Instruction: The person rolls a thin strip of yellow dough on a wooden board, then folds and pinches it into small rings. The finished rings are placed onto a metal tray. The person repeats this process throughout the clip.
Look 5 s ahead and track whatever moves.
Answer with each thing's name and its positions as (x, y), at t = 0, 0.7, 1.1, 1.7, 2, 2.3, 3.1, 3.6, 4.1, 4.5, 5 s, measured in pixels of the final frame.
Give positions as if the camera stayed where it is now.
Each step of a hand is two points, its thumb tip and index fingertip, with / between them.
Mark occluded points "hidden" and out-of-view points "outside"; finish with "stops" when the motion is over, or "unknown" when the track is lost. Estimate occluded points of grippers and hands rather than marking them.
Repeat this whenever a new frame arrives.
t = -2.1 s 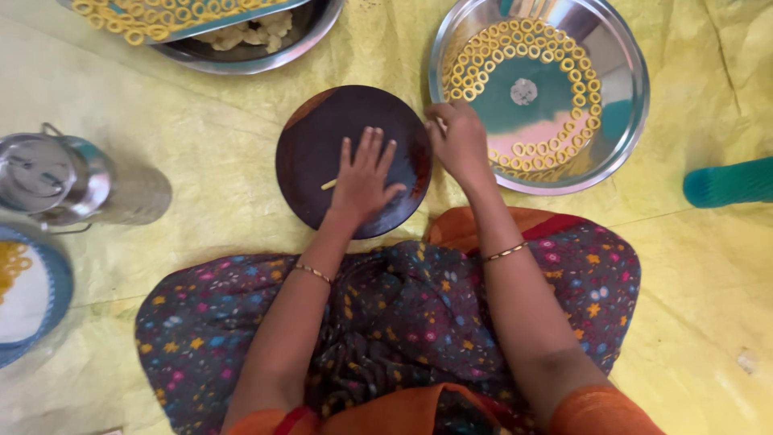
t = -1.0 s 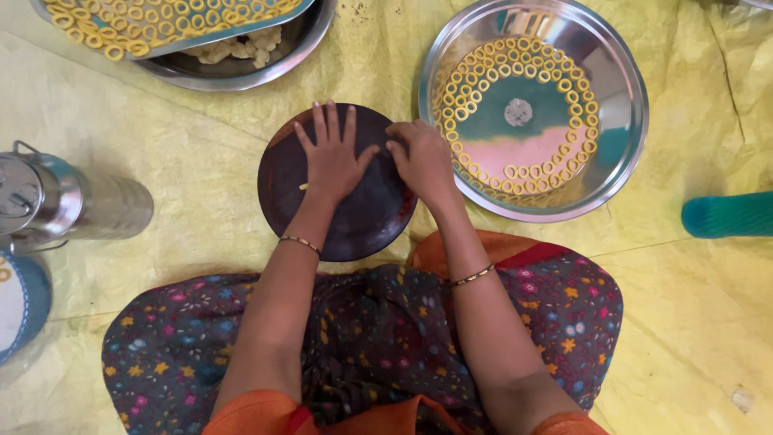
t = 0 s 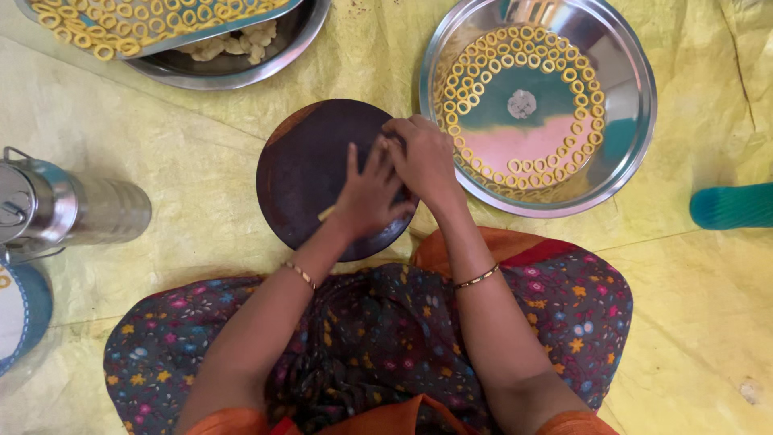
thin yellow dough strip: (332, 211) hidden hidden (346, 223) (341, 183) (354, 223) (344, 231) (342, 197) (344, 191) (344, 192) (339, 177)
left hand: (415, 210)/(406, 156) (384, 174)/(359, 128) (381, 174)/(354, 128) (380, 231)/(363, 179) (351, 132)/(312, 90) (380, 231)/(358, 181) (378, 251)/(363, 200) (382, 179)/(364, 129) (378, 148)/(349, 104) (381, 219)/(367, 171) (356, 252)/(352, 248)
right hand: (386, 143)/(388, 129) (385, 149)/(391, 132) (385, 150)/(391, 135) (381, 150)/(388, 138) (383, 153)/(389, 141) (378, 153)/(385, 140) (377, 152)/(384, 140) (375, 146)/(384, 133) (379, 147)/(389, 134) (379, 147)/(391, 130) (383, 178)/(386, 160)

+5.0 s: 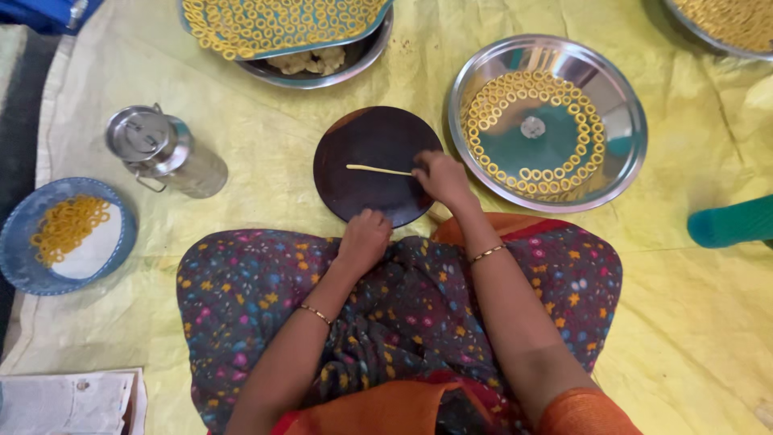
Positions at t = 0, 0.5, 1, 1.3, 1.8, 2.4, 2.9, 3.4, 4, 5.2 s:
thin yellow dough strip: (380, 170) (380, 170) (380, 170) (380, 170) (380, 170) (380, 170) (375, 163) (408, 140) (379, 163) (372, 192)
left hand: (388, 234)/(386, 231) (374, 244)/(371, 242) (356, 251)/(353, 252) (352, 249)/(346, 252) (352, 251)/(349, 255) (355, 178)/(353, 159) (362, 158)/(358, 148) (391, 139)/(390, 129) (354, 179)/(351, 166) (433, 206)/(427, 162)
right hand: (415, 172)/(418, 160) (420, 211)/(425, 198) (430, 225)/(430, 216) (425, 233)/(424, 227) (415, 231)/(414, 228) (418, 183)/(428, 183) (422, 171)/(423, 167) (452, 154)/(454, 149) (440, 160)/(444, 151) (434, 161)/(438, 148)

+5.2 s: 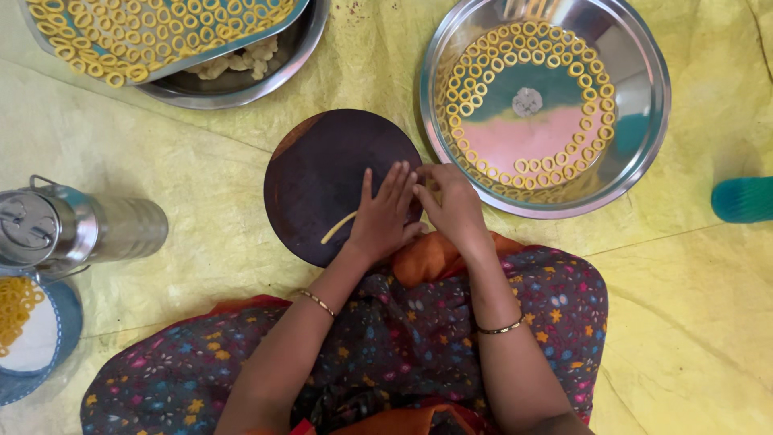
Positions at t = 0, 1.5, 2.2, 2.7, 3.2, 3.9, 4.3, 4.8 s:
thin yellow dough strip: (351, 217) (334, 200) (343, 195) (349, 224) (341, 203) (339, 188) (352, 229) (345, 196)
left hand: (423, 226)/(411, 175) (409, 175)/(392, 129) (375, 155)/(352, 118) (391, 228)/(371, 183) (378, 181)/(356, 137) (368, 142)/(335, 104) (396, 247)/(375, 196) (359, 162)/(333, 119)
right hand: (418, 189)/(422, 171) (413, 197)/(416, 180) (409, 195)/(413, 183) (400, 199)/(405, 188) (403, 190)/(401, 186) (397, 193)/(398, 188) (394, 199)/(397, 193) (394, 207)/(399, 198)

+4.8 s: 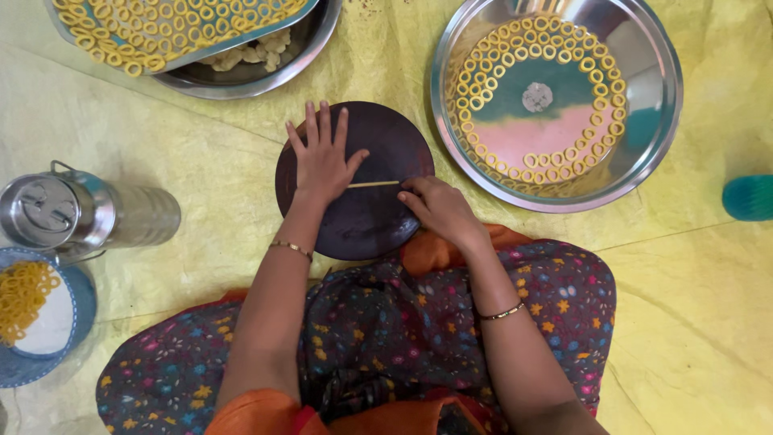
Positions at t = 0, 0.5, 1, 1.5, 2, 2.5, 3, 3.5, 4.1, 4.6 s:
thin yellow dough strip: (353, 185) (362, 209) (357, 196) (346, 202) (342, 178) (369, 173) (354, 180) (350, 188) (353, 194) (351, 186)
left hand: (367, 151)/(342, 108) (366, 203)/(343, 156) (360, 178)/(337, 134) (308, 210)/(307, 203) (336, 172)/(338, 163) (343, 178)/(341, 170) (353, 210)/(335, 176) (375, 227)/(343, 186) (384, 233)/(346, 193) (388, 231)/(349, 192)
right hand: (402, 195)/(406, 186) (400, 200)/(407, 182) (400, 199)/(407, 180) (402, 199)/(407, 181) (426, 167)/(434, 145) (463, 145)/(467, 135) (430, 162)/(433, 152) (421, 164)/(426, 152) stops

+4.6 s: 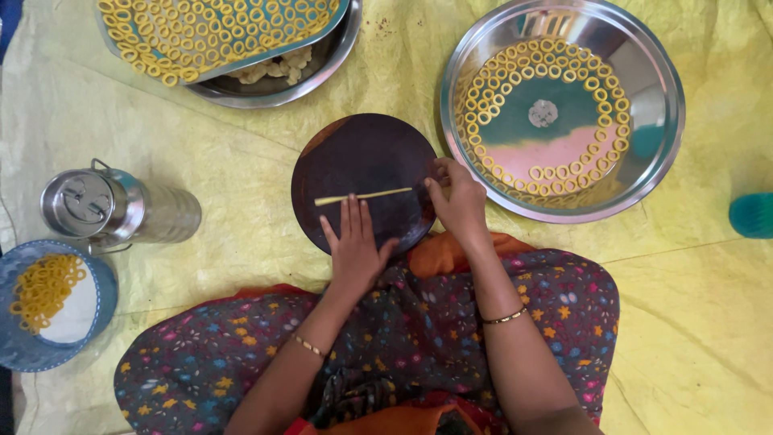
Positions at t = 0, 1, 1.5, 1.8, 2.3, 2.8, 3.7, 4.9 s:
thin yellow dough strip: (362, 196) (367, 192) (370, 205) (365, 199) (364, 193) (365, 198) (362, 182) (369, 212)
left hand: (397, 240)/(360, 202) (396, 225)/(361, 186) (404, 251)/(370, 209) (405, 239)/(376, 193) (412, 211)/(382, 169) (414, 220)/(384, 179) (384, 191)/(349, 154) (344, 217)/(337, 207)
right hand: (427, 180)/(437, 161) (427, 181)/(434, 167) (425, 181)/(432, 169) (425, 181)/(431, 168) (425, 181)/(430, 168) (426, 182)/(431, 170) (426, 183)/(431, 170) (410, 205)/(408, 194)

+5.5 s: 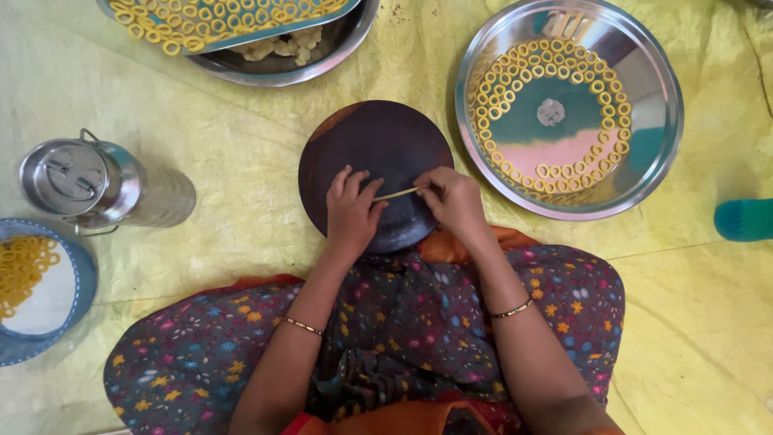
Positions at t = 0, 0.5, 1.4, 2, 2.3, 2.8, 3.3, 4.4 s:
thin yellow dough strip: (389, 196) (399, 185) (403, 197) (394, 201) (395, 203) (397, 200) (362, 172) (363, 178)
left hand: (383, 201)/(380, 185) (388, 193)/(391, 197) (401, 197)/(406, 192) (393, 198)/(401, 201) (394, 199)/(402, 203) (392, 201)/(397, 202) (398, 192)/(397, 176) (400, 200)/(398, 198)
right hand: (421, 189)/(420, 182) (424, 191)/(424, 182) (415, 192)/(417, 178) (409, 199)/(405, 183) (403, 204)/(398, 192) (409, 202)/(404, 195) (421, 185)/(417, 170) (413, 205)/(410, 179)

